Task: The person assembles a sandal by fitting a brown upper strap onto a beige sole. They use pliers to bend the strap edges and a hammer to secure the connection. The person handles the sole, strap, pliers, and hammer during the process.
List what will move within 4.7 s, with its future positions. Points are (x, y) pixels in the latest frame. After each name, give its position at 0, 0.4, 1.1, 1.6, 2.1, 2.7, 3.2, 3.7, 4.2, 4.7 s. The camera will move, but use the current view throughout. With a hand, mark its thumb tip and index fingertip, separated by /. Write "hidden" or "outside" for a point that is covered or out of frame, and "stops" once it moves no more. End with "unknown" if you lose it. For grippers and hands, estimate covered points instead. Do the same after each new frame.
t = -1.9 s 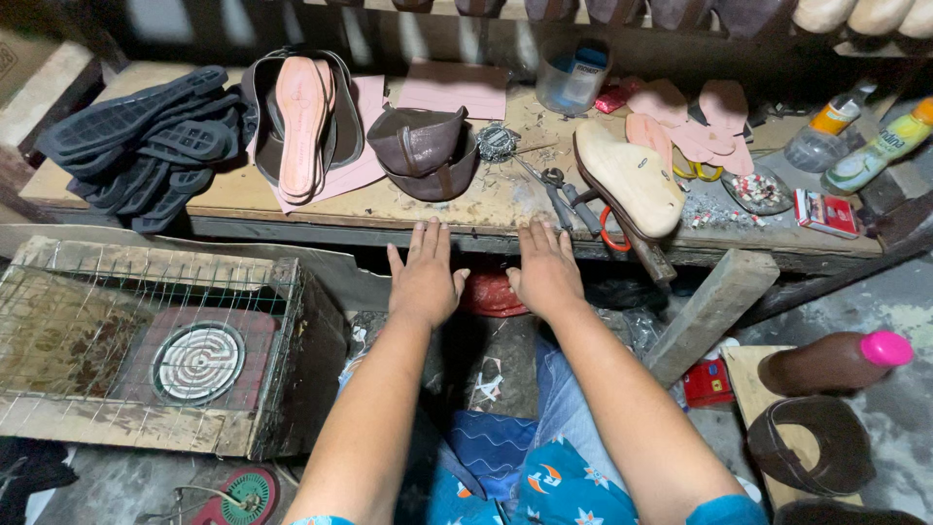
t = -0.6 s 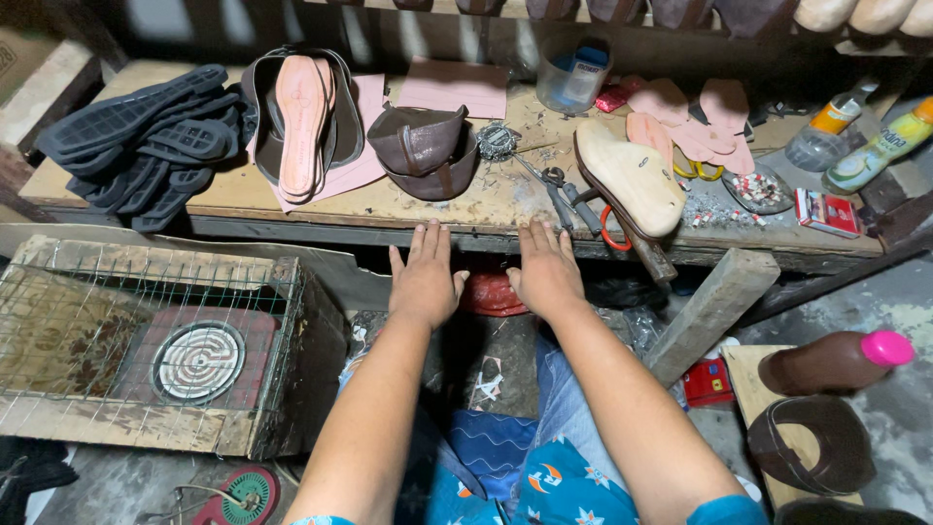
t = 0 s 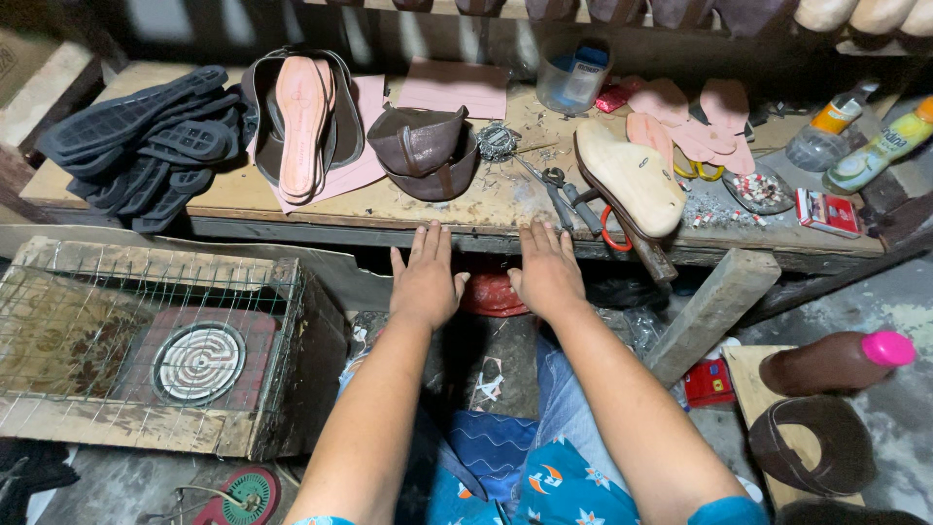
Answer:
beige shoe last with pink insole: (630, 178) (630, 178) (632, 172) (619, 168) (536, 248) (507, 368) (493, 379) (504, 373) (494, 361) (293, 318)
left hand: (464, 276)/(443, 224) (469, 283)/(454, 237) (459, 368)/(458, 347) (523, 287)/(507, 259) (513, 327)/(493, 274) (469, 408)/(451, 355) (451, 411)/(439, 363) (453, 415)/(442, 350) (457, 418)/(447, 331) (371, 352)/(343, 350)
right hand: (507, 270)/(524, 217) (518, 245)/(535, 200) (650, 178)/(669, 170) (649, 204)/(638, 191) (604, 262)/(565, 251) (573, 342)/(566, 333) (536, 400)/(546, 339) (557, 370)/(559, 328) (539, 368)/(543, 330) (508, 352)/(516, 299)

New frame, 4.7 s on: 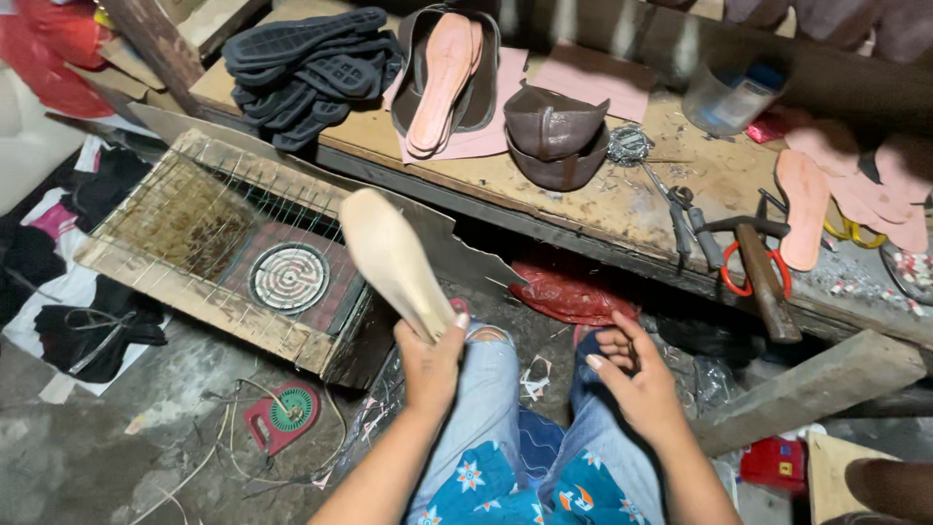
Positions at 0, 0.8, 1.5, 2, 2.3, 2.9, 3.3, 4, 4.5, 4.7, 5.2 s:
beige shoe last with pink insole: (397, 265) (220, 368) (256, 301) (260, 299) (261, 302) (268, 292) (203, 398) (554, 360) (578, 389) (563, 393) (563, 390)
left hand: (460, 320)/(432, 310) (241, 363)/(245, 371) (272, 326)/(272, 326) (275, 327)/(273, 334) (277, 327)/(278, 335) (280, 307)/(285, 314) (269, 377)/(261, 375) (497, 398)/(521, 353) (528, 381)/(517, 366) (538, 343)/(526, 325) (575, 154)/(576, 83)
right hand: (592, 363)/(615, 313) (563, 357)/(573, 326) (452, 393)/(456, 350) (455, 392)/(458, 350) (454, 393)/(458, 350) (457, 389)/(461, 346) (464, 394)/(469, 345) (619, 345)/(616, 331) (636, 382)/(640, 382) (633, 389)/(636, 391) (633, 394)/(639, 383)

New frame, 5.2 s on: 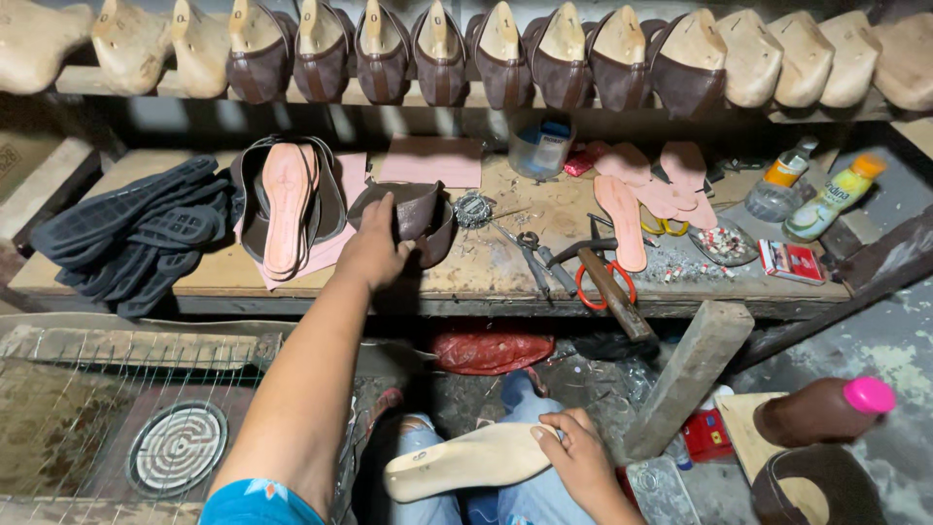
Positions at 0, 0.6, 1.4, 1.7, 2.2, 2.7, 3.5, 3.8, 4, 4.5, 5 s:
beige shoe last with pink insole: (471, 461) (472, 457) (472, 457) (472, 457) (472, 457) (472, 457) (472, 457) (451, 468) (449, 469) (440, 469) (439, 468)
brown leather shoe upper: (401, 210) (400, 204) (439, 369) (434, 352) (425, 378) (448, 400) (405, 405) outside outside outside (155, 471)
left hand: (407, 244)/(386, 188) (411, 282)/(399, 267) (341, 415)/(351, 396) (365, 439)/(341, 379) (368, 472)/(332, 404) (342, 424)/(367, 425) (289, 447)/(323, 447) outside outside outside outside/(143, 505)
right hand: (539, 436)/(543, 422) (479, 309)/(486, 281) (526, 326)/(488, 329) (519, 338)/(492, 320) (510, 357)/(487, 338) (545, 356)/(517, 346) (496, 366)/(489, 343) (453, 419)/(448, 397) (450, 426)/(446, 407) stops

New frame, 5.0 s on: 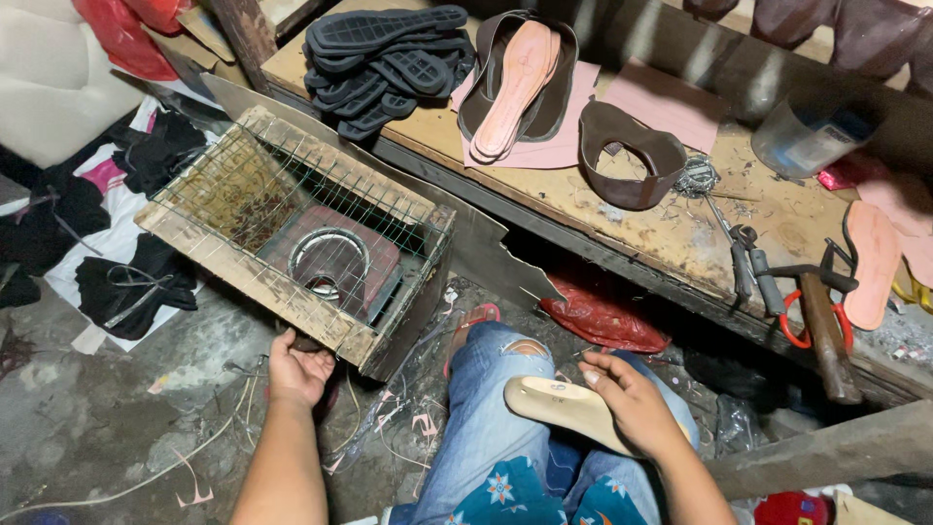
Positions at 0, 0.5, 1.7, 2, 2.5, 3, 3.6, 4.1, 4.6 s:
beige shoe last with pink insole: (574, 410) (573, 409) (573, 410) (573, 410) (593, 416) (643, 433) (591, 407) (596, 412) (625, 405)
brown leather shoe upper: (325, 277) (328, 274) (328, 266) (288, 338) (341, 280) (607, 381) (613, 408) (620, 417) (642, 418)
left hand: (288, 302)/(323, 302) (290, 292)/(326, 284) (286, 287)/(319, 273) (268, 318)/(305, 307) (329, 366)/(338, 332) (538, 379)/(569, 378) (531, 366)/(524, 377) (534, 376)/(526, 377) (571, 362)/(574, 369)
right hand: (593, 377)/(586, 358) (593, 376)/(586, 358) (594, 378)/(586, 359) (593, 379)/(588, 359) (614, 369)/(606, 350) (686, 380)/(679, 355) (692, 420)/(690, 420) (697, 440)/(698, 441) (718, 455)/(724, 454)

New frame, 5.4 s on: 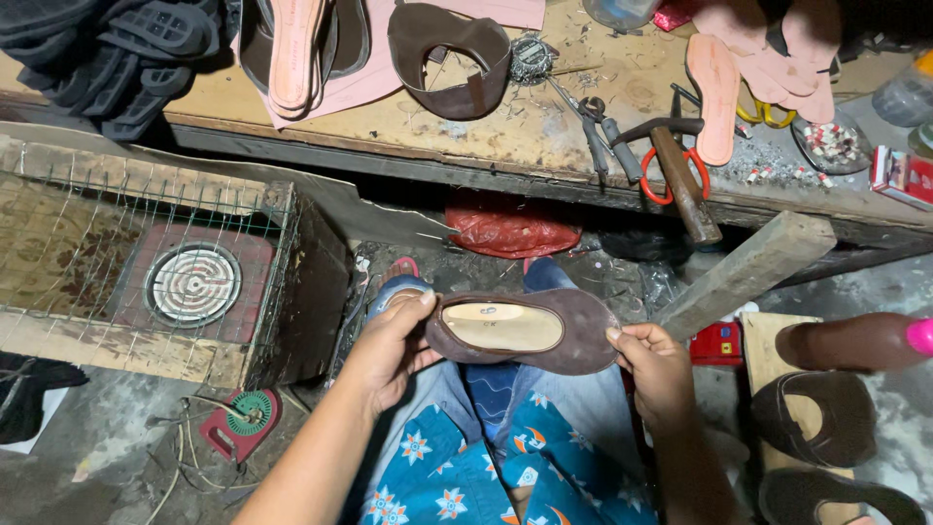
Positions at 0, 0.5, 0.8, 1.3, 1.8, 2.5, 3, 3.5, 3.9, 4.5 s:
beige shoe last with pink insole: (509, 327) (508, 328) (507, 328) (491, 377) (431, 426) (425, 424) (400, 345) (393, 310) (395, 324) (415, 327)
brown leather shoe upper: (528, 330) (529, 329) (527, 329) (503, 346) (431, 396) (422, 392) (396, 329) (398, 320) (398, 321) (410, 316)
left hand: (428, 297)/(442, 302) (433, 310)/(441, 300) (432, 311)/(436, 302) (436, 386)/(455, 358) (428, 327)/(431, 301) (419, 317)/(426, 305) (365, 250)/(378, 255) (351, 242)/(370, 251) (342, 252)/(361, 252) (365, 250)/(379, 251)
right hand: (615, 334)/(619, 331) (617, 334)/(621, 332) (615, 333)/(621, 332) (557, 254)/(559, 253) (419, 274)/(426, 273) (414, 278)/(425, 274) (459, 297)/(445, 316) (471, 351)/(459, 340) (476, 339)/(451, 345) (475, 338)/(469, 344)

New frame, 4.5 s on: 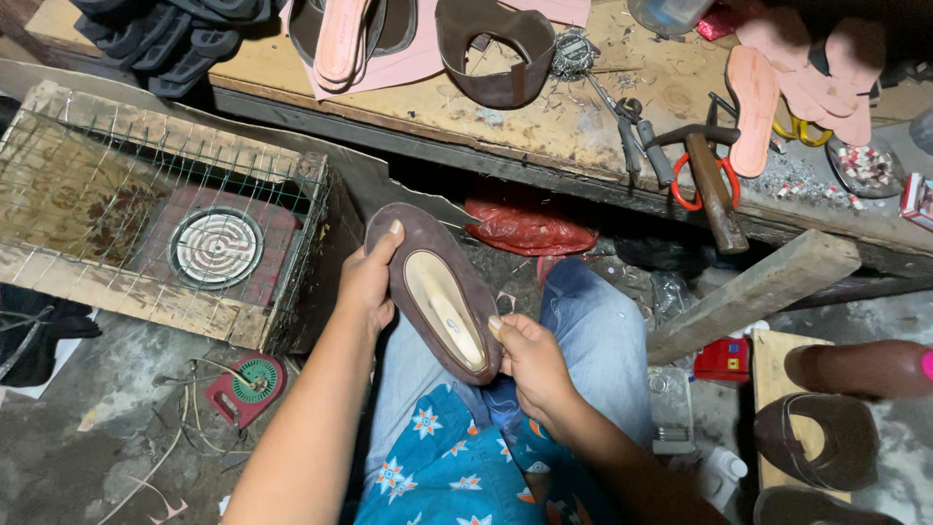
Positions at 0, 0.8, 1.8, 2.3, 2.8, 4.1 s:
beige shoe last with pink insole: (440, 305) (429, 282) (428, 274) (423, 275) (416, 276) (431, 282)
brown leather shoe upper: (434, 295) (421, 278) (429, 286) (431, 298) (426, 290) (434, 308)
left hand: (398, 225)/(409, 228) (370, 216)/(378, 220) (389, 206)/(399, 217) (405, 213)/(422, 226) (384, 210)/(402, 215) (428, 217)/(442, 237)
right hand: (496, 322)/(489, 328) (485, 332)/(489, 296) (508, 330)/(472, 318) (471, 353)/(471, 353) (476, 345)/(473, 342) (489, 326)/(477, 316)

